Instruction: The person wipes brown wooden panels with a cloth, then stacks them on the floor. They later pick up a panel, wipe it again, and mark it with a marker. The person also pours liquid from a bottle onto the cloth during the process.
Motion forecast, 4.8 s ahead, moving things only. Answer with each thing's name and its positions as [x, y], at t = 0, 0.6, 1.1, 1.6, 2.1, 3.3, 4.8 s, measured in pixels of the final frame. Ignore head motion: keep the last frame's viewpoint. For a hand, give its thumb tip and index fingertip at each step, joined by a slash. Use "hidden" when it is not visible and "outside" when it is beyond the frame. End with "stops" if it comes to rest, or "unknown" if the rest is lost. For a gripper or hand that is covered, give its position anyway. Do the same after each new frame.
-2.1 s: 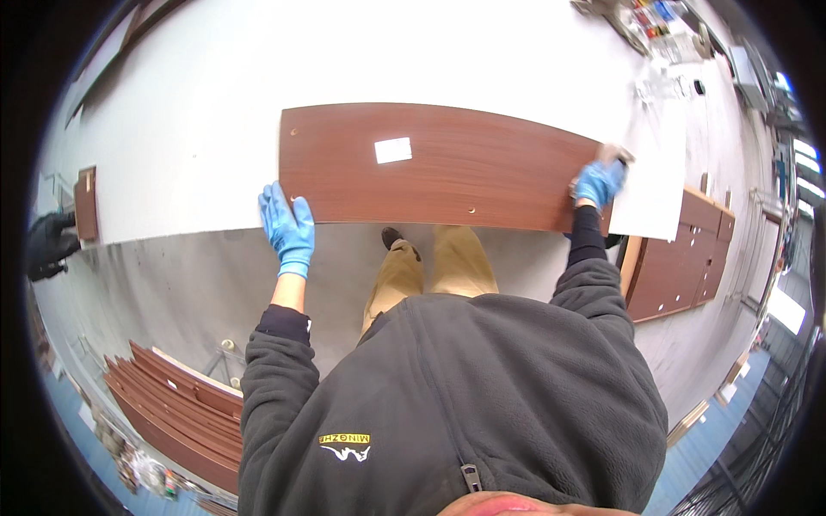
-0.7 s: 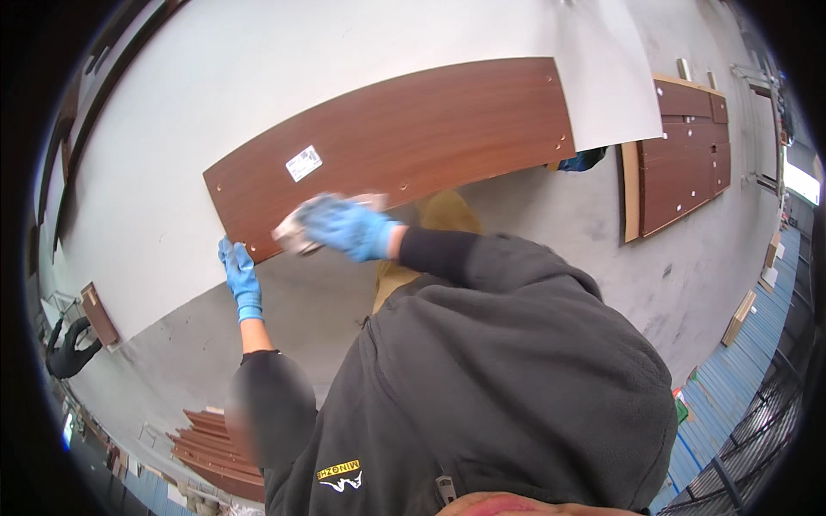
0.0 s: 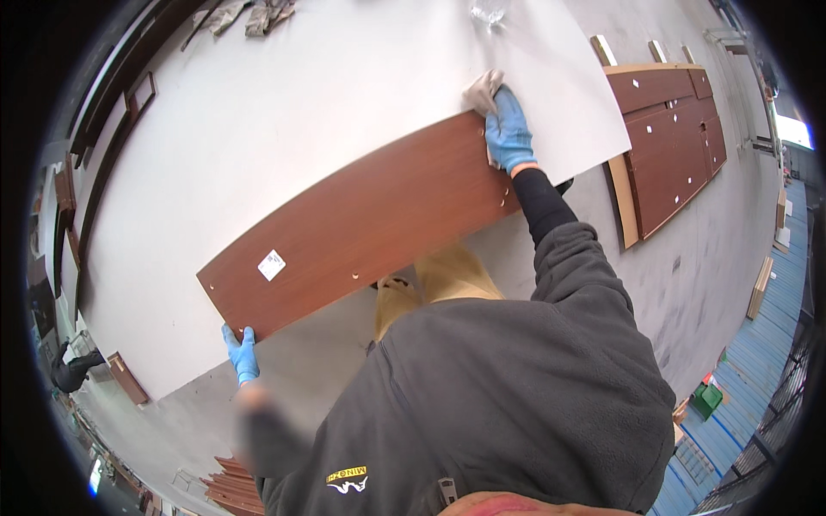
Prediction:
long brown wooden panel: [346, 222] [344, 221] [346, 216] [382, 212] [392, 236] [380, 234] [385, 198]
beige wiping cloth: [487, 103] [549, 99] [549, 99] [549, 99] [528, 81] [335, 229] [575, 127]
left hand: [245, 326]/[225, 321] [219, 293]/[215, 306] [198, 293]/[216, 302] [205, 366]/[219, 325] [289, 348]/[295, 335] [282, 344]/[299, 324] [201, 358]/[208, 350]
right hand: [490, 113]/[492, 91] [480, 143]/[494, 115] [500, 88]/[505, 90] [610, 121]/[566, 113] [518, 76]/[522, 63] [307, 246]/[290, 222] [520, 175]/[514, 157]

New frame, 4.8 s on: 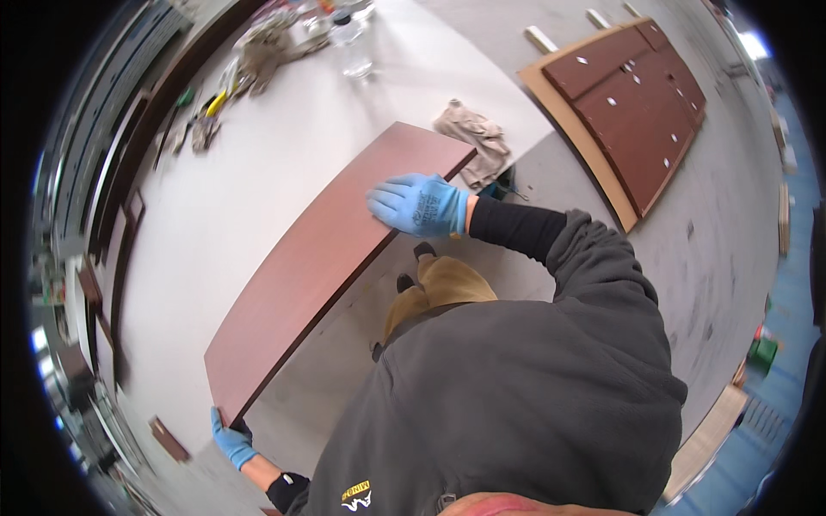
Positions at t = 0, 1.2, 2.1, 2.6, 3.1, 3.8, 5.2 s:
long brown wooden panel: [310, 264] [673, 231] [726, 245] [733, 220] [745, 194] [748, 149] [730, 85]
left hand: [213, 408]/[219, 403] [660, 183]/[660, 188] [729, 228]/[727, 231] [737, 210]/[735, 210] [750, 185]/[749, 186] [746, 143]/[744, 142] [727, 87]/[725, 87]
right hand: [390, 216]/[375, 203] [667, 320]/[667, 316] [720, 293]/[721, 295] [735, 266]/[736, 272] [750, 244]/[745, 246] [761, 173]/[759, 176] [740, 86]/[741, 90]

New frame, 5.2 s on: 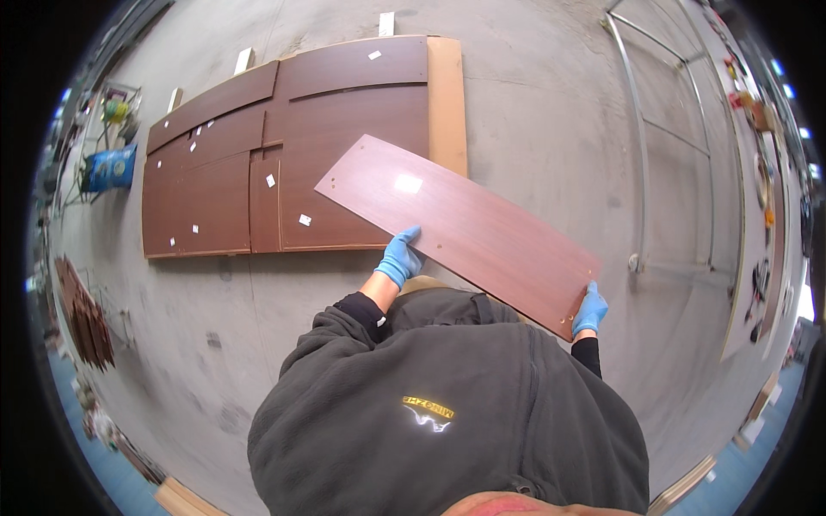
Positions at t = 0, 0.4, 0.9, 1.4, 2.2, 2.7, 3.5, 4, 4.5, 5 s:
long brown wooden panel: [467, 232] [518, 192] [502, 130] [450, 99] [414, 111] [402, 109] [422, 67] [458, 166] [417, 363] [277, 417]
left hand: [418, 226]/[423, 223] [470, 205]/[471, 202] [460, 154]/[459, 152] [420, 128]/[415, 131] [389, 132]/[385, 134] [379, 123]/[379, 124] [436, 66]/[433, 69] [505, 197]/[490, 197] [470, 415]/[461, 400] [299, 477]/[295, 468]
right hand: [592, 279]/[582, 291] [627, 198]/[624, 214] [596, 111]/[598, 124] [534, 76]/[532, 85] [486, 101]/[484, 109] [486, 101]/[481, 111] [531, 46]/[526, 57] [507, 51]/[507, 66] [448, 188]/[460, 198] [296, 265]/[311, 269]

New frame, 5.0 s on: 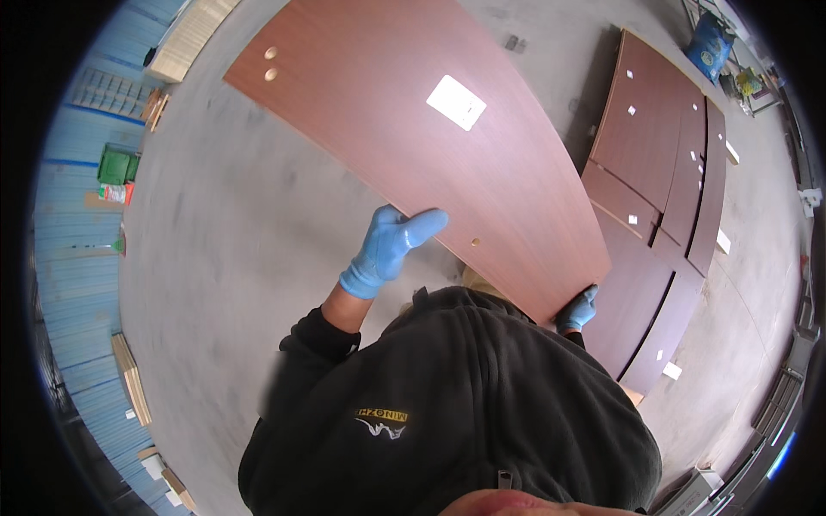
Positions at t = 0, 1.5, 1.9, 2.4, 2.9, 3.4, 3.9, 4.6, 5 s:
long brown wooden panel: [484, 168] outside outside outside outside hidden hidden hidden [721, 11]
left hand: [439, 217]/[447, 208] outside outside outside outside unknown
right hand: [596, 282]/[580, 280] [642, 8]/[633, 9] [660, 8]/[651, 11] outside outside [714, 9]/[710, 9] [726, 17]/[722, 16] [733, 23]/[733, 25] [730, 27]/[735, 30]

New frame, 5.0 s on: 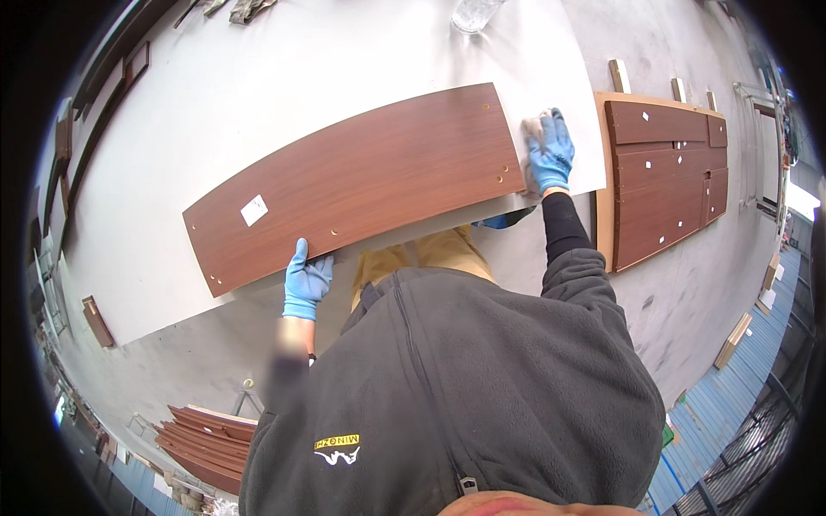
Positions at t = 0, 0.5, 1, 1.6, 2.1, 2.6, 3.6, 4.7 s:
beige wiping cloth: [537, 139] [581, 132] [515, 131] [518, 109] [470, 124] [473, 133] [450, 138] [453, 200]
clear plastic bottle with black cap: [475, 13] [475, 13] [475, 13] [431, 46] [408, 169] [407, 182] [391, 189] [318, 66]
left hand: [301, 241]/[306, 235] [313, 250]/[334, 254] [418, 44]/[348, 5] [450, 67]/[436, 42] [433, 172]/[419, 168] [434, 179]/[414, 188] [417, 186]/[397, 191] [328, 49]/[300, 32]
right hand: [532, 136]/[543, 115] [607, 119]/[591, 100] [546, 106]/[510, 86] [545, 88]/[525, 71] [483, 100]/[461, 88] [485, 107]/[459, 96] [459, 109]/[434, 103] [446, 227]/[419, 218]

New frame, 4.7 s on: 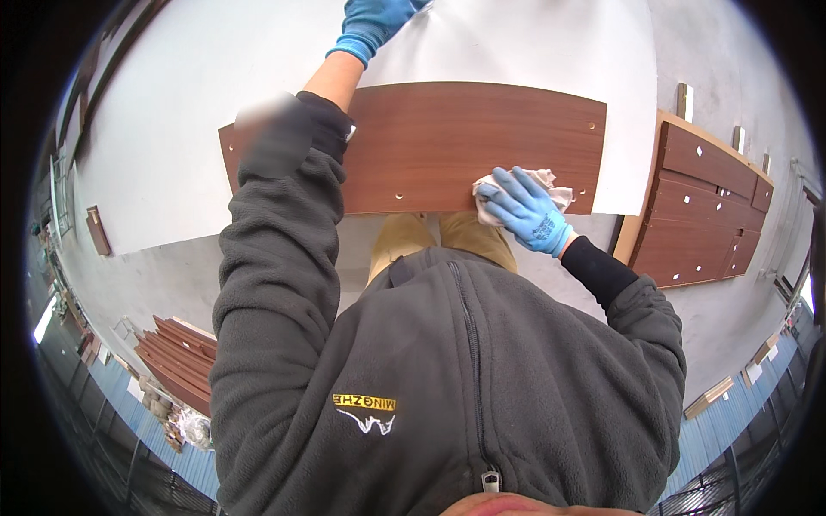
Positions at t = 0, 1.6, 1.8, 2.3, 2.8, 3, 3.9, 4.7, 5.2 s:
long brown wooden panel: [413, 147] [420, 125] [423, 121] [426, 117] [423, 119] [427, 117] stops
beige wiping cloth: [523, 191] [336, 194] [321, 195] [284, 200] [281, 201] [281, 201] [299, 200] [334, 200] [434, 206]
left hand: outside [268, 184]/[238, 181] [267, 182]/[242, 177] [254, 189]/[255, 175] [247, 189]/[252, 181] [263, 189]/[255, 172] [263, 193]/[241, 182] [264, 194]/[259, 187] [261, 195]/[258, 189]
right hand: [507, 215]/[485, 199] [333, 223]/[303, 217] [319, 225]/[290, 219] [278, 226]/[255, 224] [279, 227]/[254, 225] [283, 225]/[256, 224] [301, 225]/[272, 221] [335, 225]/[307, 216] [434, 226]/[409, 210]

